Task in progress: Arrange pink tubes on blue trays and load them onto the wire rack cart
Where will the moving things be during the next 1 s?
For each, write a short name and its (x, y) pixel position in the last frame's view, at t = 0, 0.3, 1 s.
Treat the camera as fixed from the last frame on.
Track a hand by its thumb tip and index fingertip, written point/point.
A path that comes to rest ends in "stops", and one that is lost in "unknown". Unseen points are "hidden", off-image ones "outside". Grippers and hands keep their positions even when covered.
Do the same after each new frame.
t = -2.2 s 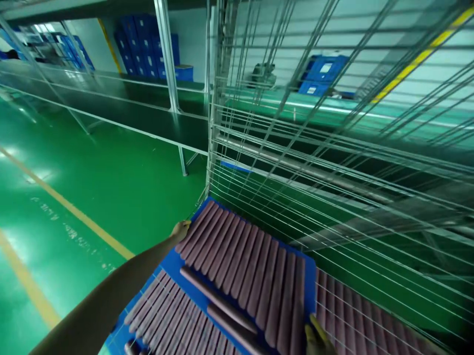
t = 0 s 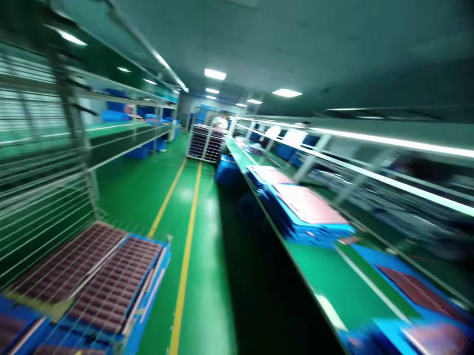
left hand: (97, 324)/(95, 317) (242, 333)/(240, 326) (398, 332)/(403, 335)

